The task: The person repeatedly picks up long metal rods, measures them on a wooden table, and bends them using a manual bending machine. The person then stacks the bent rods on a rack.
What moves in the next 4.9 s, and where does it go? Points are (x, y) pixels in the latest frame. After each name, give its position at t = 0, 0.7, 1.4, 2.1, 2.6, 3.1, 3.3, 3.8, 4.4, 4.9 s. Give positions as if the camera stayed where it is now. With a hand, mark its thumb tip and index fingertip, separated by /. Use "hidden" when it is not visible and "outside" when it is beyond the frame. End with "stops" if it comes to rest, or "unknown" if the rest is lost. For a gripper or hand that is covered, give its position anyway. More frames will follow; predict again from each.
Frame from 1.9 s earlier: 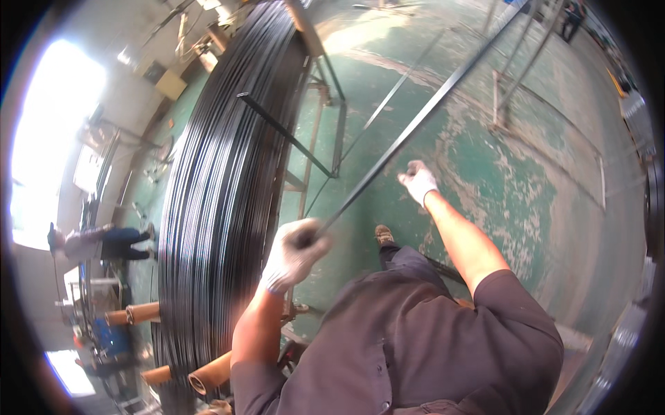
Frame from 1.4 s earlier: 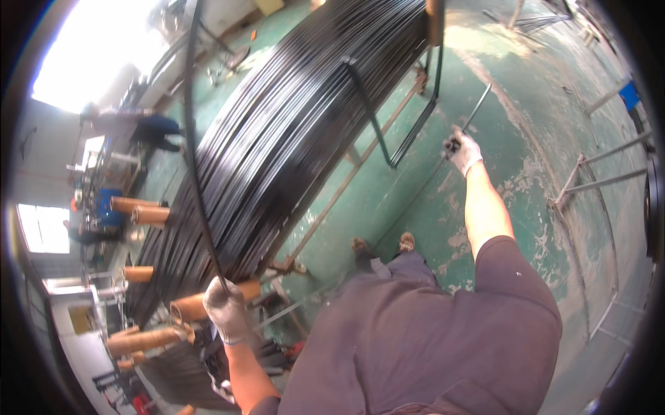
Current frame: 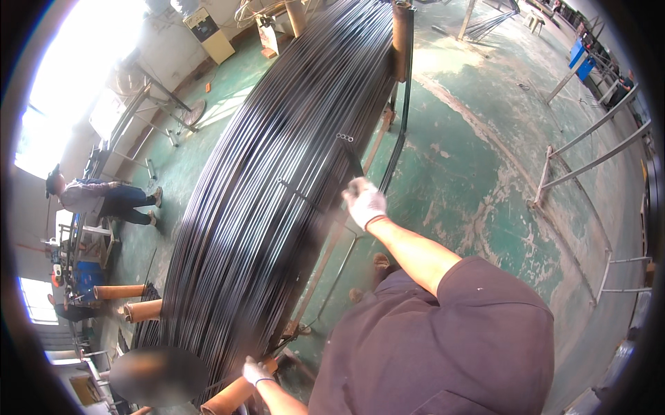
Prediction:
U-shaped black metal rod: (338, 275) (381, 155) (475, 279) outside outside outside outside outside outside outside
left hand: (247, 355)/(253, 355) (293, 308)/(290, 306) (403, 301)/(405, 289) unknown
right hand: (344, 194)/(354, 183) (383, 164)/(385, 160) (614, 255)/(601, 251) outside outside outside outside outside outside outside

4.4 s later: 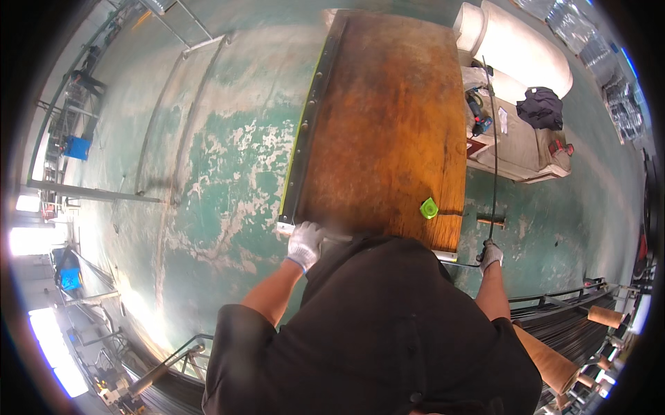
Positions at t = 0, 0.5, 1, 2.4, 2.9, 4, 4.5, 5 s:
U-shaped black metal rod: (390, 249) (391, 242) (388, 242) (407, 247) (364, 204) (378, 235) (386, 235) (387, 242)
left hand: (322, 239)/(324, 234) (330, 235)/(327, 232) (329, 241)/(324, 232) (350, 232)/(345, 223) (403, 140)/(443, 100) (278, 207)/(273, 199) (319, 229)/(320, 222) (321, 234)/(321, 233)
right hand: (487, 237)/(485, 241) (487, 230)/(483, 231) (484, 235)/(483, 237) (529, 225)/(523, 225) (439, 30)/(415, 9) (488, 200)/(488, 203) (487, 211)/(488, 210) (483, 232)/(480, 234)

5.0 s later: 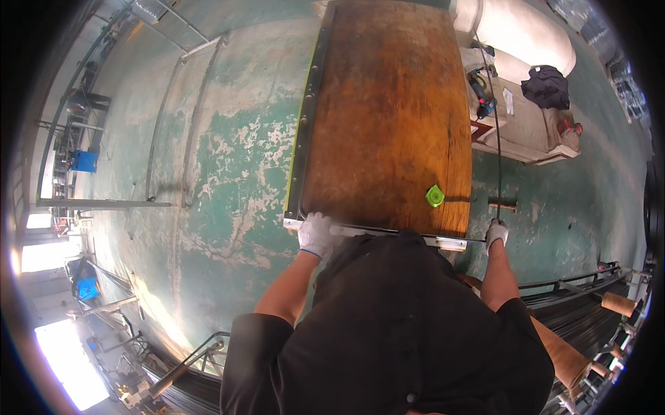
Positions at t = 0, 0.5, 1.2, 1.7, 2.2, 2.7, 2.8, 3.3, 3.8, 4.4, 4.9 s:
U-shaped black metal rod: (395, 231) (397, 230) (396, 231) (395, 230) (396, 230) (378, 215) (349, 229) (256, 323) (309, 365) (327, 359) (307, 384)
left hand: (327, 227)/(328, 226) (332, 228)/(328, 225) (332, 232)/(329, 225) (336, 231)/(329, 225) (332, 228)/(329, 223) (304, 218)/(300, 211) (285, 216)/(278, 204) (159, 347)/(166, 339) (317, 406)/(320, 402) (396, 386)/(399, 384) (398, 402)/(400, 400)
right hand: (493, 218)/(490, 220) (496, 205)/(492, 211) (494, 204)/(492, 213) (493, 206)/(493, 213) (512, 200)/(503, 210) (523, 157)/(516, 180) (462, 175)/(463, 195) (315, 300)/(316, 296) (331, 307)/(330, 303) (255, 377)/(239, 370) (252, 409)/(250, 406)

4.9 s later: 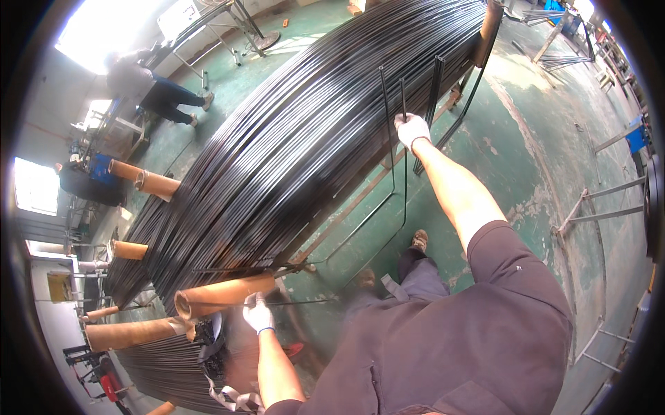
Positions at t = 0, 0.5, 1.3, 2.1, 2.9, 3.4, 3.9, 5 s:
U-shaped black metal rod: (372, 259) (373, 226) (441, 183) (499, 96) hidden hidden hidden hidden
U-shaped black metal rod: (359, 227) (362, 232) (394, 202) (457, 144) hidden hidden hidden hidden
bundle of U-shaped metal rods: (442, 140) (442, 140) (442, 140) (442, 140) (447, 138) (503, 114) (572, 87) (609, 134)
left hand: (259, 293)/(259, 293) (233, 270)/(235, 274) (275, 217)/(273, 218) (397, 115)/(387, 112) (388, 131)/(393, 140) (488, 80)/(473, 83) (576, 35)/(574, 35) (582, 20)/(583, 24)
right hand: (397, 117)/(401, 116) (389, 118)/(390, 133) (540, 133)/(539, 133) (516, 36)/(512, 42) (496, 31)/(494, 32) (550, 25)/(549, 21) (570, 14)/(570, 14) (633, 120)/(633, 120)

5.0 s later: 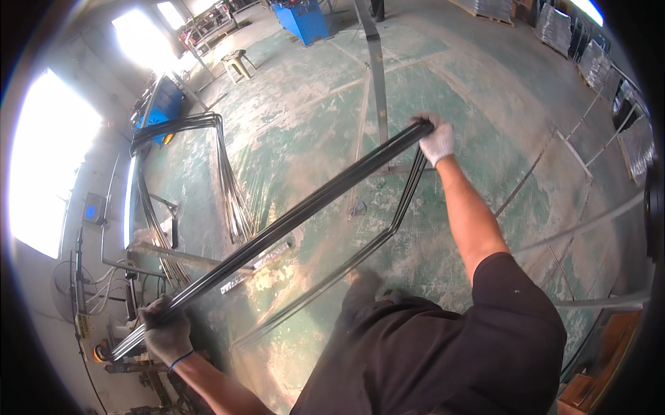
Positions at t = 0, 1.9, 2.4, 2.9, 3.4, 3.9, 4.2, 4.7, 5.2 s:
bundle of U-shaped metal rods: (408, 192) (341, 81) (341, 81) (341, 81) (341, 81) hidden hidden hidden hidden
left hand: (141, 307)/(150, 308) (327, 210)/(330, 208) (319, 334)/(320, 334) (293, 397)/(294, 397) (245, 413)/(246, 412) outside (199, 410)/(201, 410) (187, 413)/(188, 412) outside
right hand: (417, 123)/(417, 120) (357, 18)/(357, 14) (352, 84)/(359, 84) (255, 267)/(261, 260) (119, 340)/(120, 338) (79, 319)/(80, 317) (72, 313)/(71, 307) (79, 322)/(77, 318) (88, 389)/(87, 388)

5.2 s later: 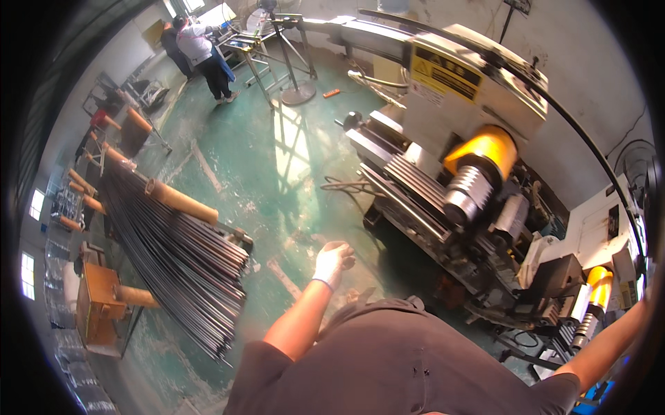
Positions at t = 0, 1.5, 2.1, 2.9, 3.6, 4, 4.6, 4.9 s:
small metal hex key: hidden (279, 43) (281, 20) (290, 21) (286, 22) (289, 23) (290, 20) hidden
left hand: (346, 246)/(345, 243) (261, 60)/(267, 64) (293, 24)/(301, 33) (301, 21)/(297, 28) (297, 22)/(293, 29) (293, 21)/(290, 27) (301, 23)/(299, 31) (297, 19)/(295, 29)
right hand: (639, 262)/(642, 241) (278, 43)/(281, 44) (281, 20)/(284, 21) (285, 21)/(286, 25) (281, 25)/(279, 26) (285, 26)/(284, 24) (288, 23)/(290, 23) (292, 23)/(294, 22)

